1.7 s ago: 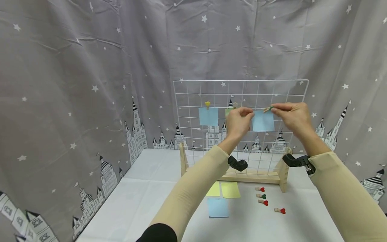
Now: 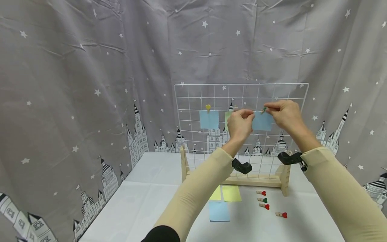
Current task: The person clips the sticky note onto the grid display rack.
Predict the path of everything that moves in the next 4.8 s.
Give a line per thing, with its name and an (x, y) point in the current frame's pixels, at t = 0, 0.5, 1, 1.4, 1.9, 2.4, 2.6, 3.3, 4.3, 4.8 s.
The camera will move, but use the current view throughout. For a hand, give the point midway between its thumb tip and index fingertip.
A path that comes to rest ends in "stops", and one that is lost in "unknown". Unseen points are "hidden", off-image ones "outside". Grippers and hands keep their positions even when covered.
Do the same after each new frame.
left hand: (247, 113) (245, 115) (242, 118) (238, 122) (236, 125) (235, 130) (233, 132) (226, 138) (215, 146) (210, 149)
right hand: (257, 108) (259, 105) (260, 105) (260, 108) (259, 112) (256, 116) (255, 118) (255, 125) (255, 138) (256, 143)

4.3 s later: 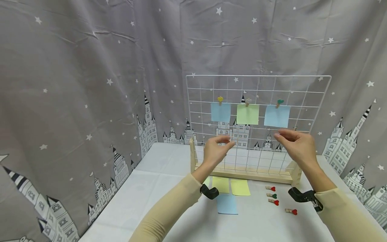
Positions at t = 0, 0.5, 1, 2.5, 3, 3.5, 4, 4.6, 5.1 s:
left hand: (226, 140) (221, 143) (216, 147) (206, 158) (205, 161) (200, 165) (197, 169) (196, 172) (194, 174)
right hand: (269, 133) (269, 138) (271, 147) (273, 159) (273, 164) (273, 168) (274, 173) (276, 176) (278, 180)

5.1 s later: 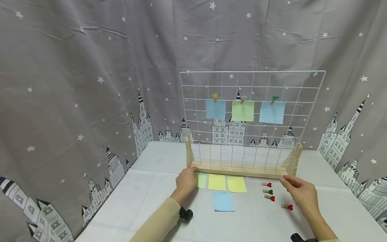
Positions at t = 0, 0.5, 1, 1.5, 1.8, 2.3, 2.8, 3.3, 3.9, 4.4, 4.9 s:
right hand: (274, 176) (275, 178) (276, 179) (276, 180) (275, 180) (277, 182) (278, 182) (285, 187) (285, 193) (283, 199) (282, 201)

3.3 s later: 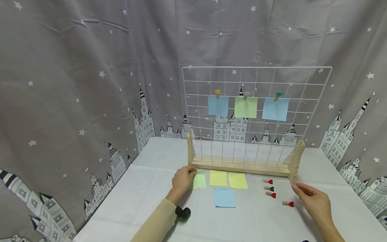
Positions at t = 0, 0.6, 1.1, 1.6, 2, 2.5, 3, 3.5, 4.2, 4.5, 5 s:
green sticky note: (199, 181) (197, 179) (196, 181) (197, 180) (199, 175) (202, 170) (201, 171) (202, 169) (202, 165) stops
wooden clip with red heart: (288, 204) (288, 204) (288, 204) (288, 204) (288, 203) (288, 204) (288, 204) (287, 204) (286, 196) (287, 192) (278, 184)
left hand: (189, 171) (186, 171) (185, 171) (187, 170) (187, 165) (188, 160) (188, 162) (188, 160) (188, 156) stops
right hand: (286, 184) (286, 191) (284, 196) (283, 198) (282, 199) (281, 200) (281, 203) (280, 203) (280, 195) (279, 188) (270, 181)

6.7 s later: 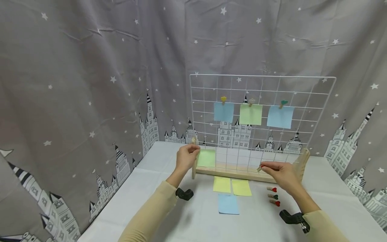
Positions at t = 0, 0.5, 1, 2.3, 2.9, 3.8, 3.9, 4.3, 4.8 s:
green sticky note: (206, 158) (207, 155) (207, 150) (210, 146) stops
wooden clip with red heart: (260, 168) (249, 158) (238, 152) (223, 140) (220, 136) (214, 134) stops
left hand: (193, 149) (193, 145) (194, 142) (197, 137) stops
right hand: (253, 165) (243, 156) (232, 151) (217, 138) (214, 134) (207, 132) stops

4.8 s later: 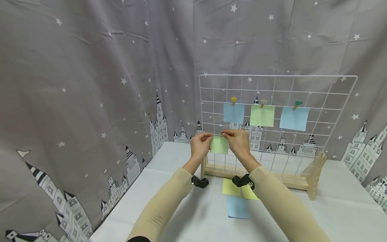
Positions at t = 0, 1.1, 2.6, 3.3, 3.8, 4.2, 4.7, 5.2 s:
left hand: (206, 136) (206, 135) (204, 136) (205, 139) (207, 143) (205, 146) (206, 149) (208, 154)
right hand: (214, 132) (212, 132) (215, 131) (220, 134) (231, 139) (239, 143) (246, 146) (250, 152)

